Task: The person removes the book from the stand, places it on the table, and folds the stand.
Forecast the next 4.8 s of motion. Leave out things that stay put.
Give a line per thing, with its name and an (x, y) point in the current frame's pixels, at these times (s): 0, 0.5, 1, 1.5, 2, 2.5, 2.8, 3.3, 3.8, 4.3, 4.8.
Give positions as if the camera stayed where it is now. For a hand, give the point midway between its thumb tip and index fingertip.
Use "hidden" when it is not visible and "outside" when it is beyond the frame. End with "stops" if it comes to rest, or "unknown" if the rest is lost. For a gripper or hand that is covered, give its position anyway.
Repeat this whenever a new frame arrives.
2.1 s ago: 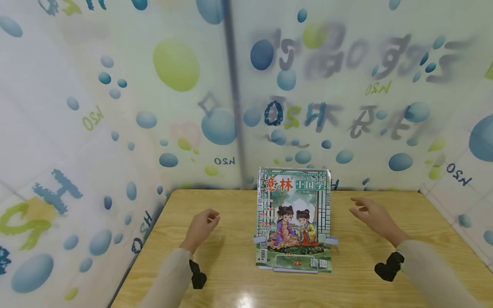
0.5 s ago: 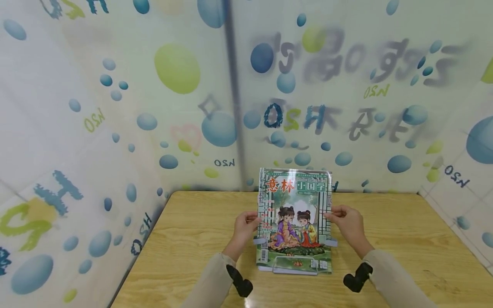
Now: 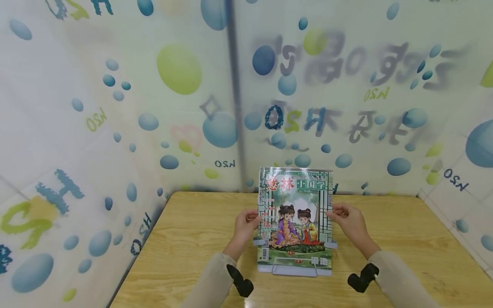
green illustrated magazine: (295, 218) (295, 215) (294, 209) (295, 198) (297, 190) (307, 191) (320, 196) (341, 203) (361, 212) (376, 222) (389, 235)
left hand: (255, 215) (256, 211) (255, 205) (255, 197) (255, 189) (263, 189) (275, 193) (296, 200) (315, 208) (330, 218) (341, 226)
right hand: (325, 209) (324, 207) (325, 201) (327, 192) (328, 183) (339, 184) (353, 188) (374, 193) (395, 200) (408, 211) (418, 222)

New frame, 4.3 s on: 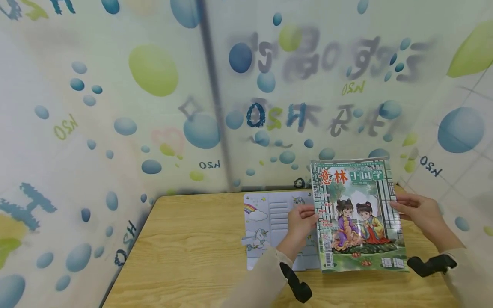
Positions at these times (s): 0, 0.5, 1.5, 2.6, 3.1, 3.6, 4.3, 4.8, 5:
green illustrated magazine: (357, 214) (370, 225) (386, 246) (382, 256) (382, 256) (375, 249) stops
left hand: (314, 212) (325, 220) (342, 242) (339, 251) (340, 254) (340, 254) (317, 242) (279, 228) (262, 223)
right hand: (388, 201) (398, 211) (410, 231) (401, 241) (406, 242) (407, 236) (348, 213) (316, 213) (312, 212)

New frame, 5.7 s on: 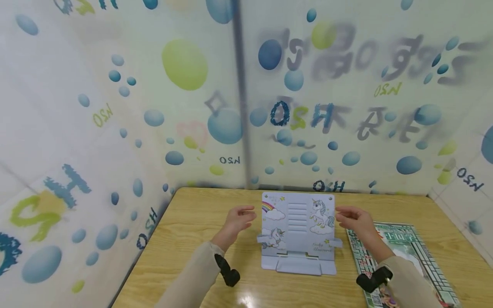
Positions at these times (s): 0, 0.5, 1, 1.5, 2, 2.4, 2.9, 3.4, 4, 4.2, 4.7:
left hand: (251, 212) (260, 210) (260, 211) (258, 215) (259, 224) (260, 228) (261, 230) stops
right hand: (332, 211) (329, 214) (327, 214) (324, 208) (319, 203) (316, 200) (313, 198) (313, 197) (325, 213) (326, 230) (317, 248)

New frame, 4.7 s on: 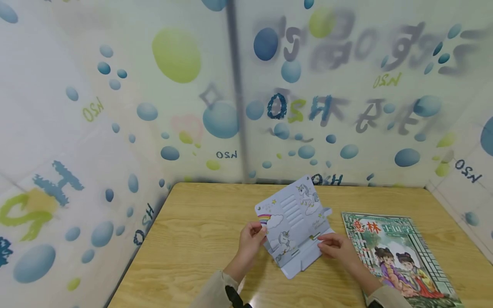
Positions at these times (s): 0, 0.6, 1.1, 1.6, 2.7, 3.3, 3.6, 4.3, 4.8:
left hand: (261, 227) (261, 228) (261, 228) (261, 235) (277, 246) (284, 250) (285, 249) (266, 236) (261, 205)
right hand: (314, 242) (310, 241) (310, 240) (308, 236) (308, 230) (307, 227) (306, 226) (307, 226) (289, 248)

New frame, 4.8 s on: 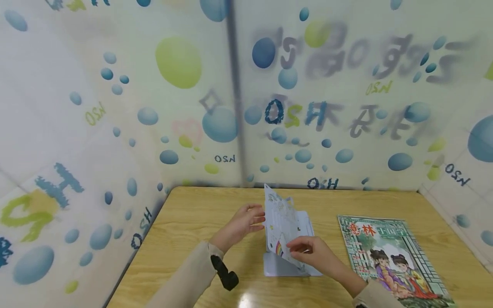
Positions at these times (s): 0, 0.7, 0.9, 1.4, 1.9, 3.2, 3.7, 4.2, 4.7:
lavender unicorn book stand: (286, 234) (285, 232) (287, 231) (293, 231) (302, 232) stops
left hand: (258, 207) (263, 207) (267, 205) (280, 201) (295, 198) (269, 232) (276, 238) (283, 240) (285, 246)
right hand: (286, 250) (280, 250) (283, 249) (293, 249) (304, 249) (309, 249) stops

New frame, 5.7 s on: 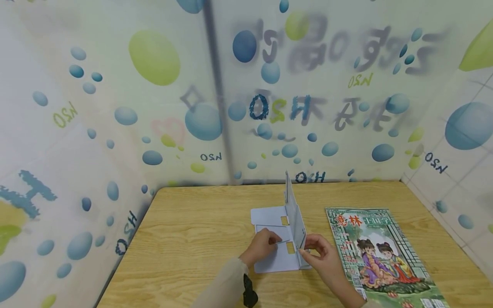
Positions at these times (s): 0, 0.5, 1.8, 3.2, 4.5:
lavender unicorn book stand: (291, 229) (292, 229) (284, 229) (270, 228) (269, 238)
left hand: (275, 245) (276, 231) (278, 213) (241, 228) (230, 253)
right hand: (297, 244) (297, 244) (287, 247) (262, 256) (253, 270)

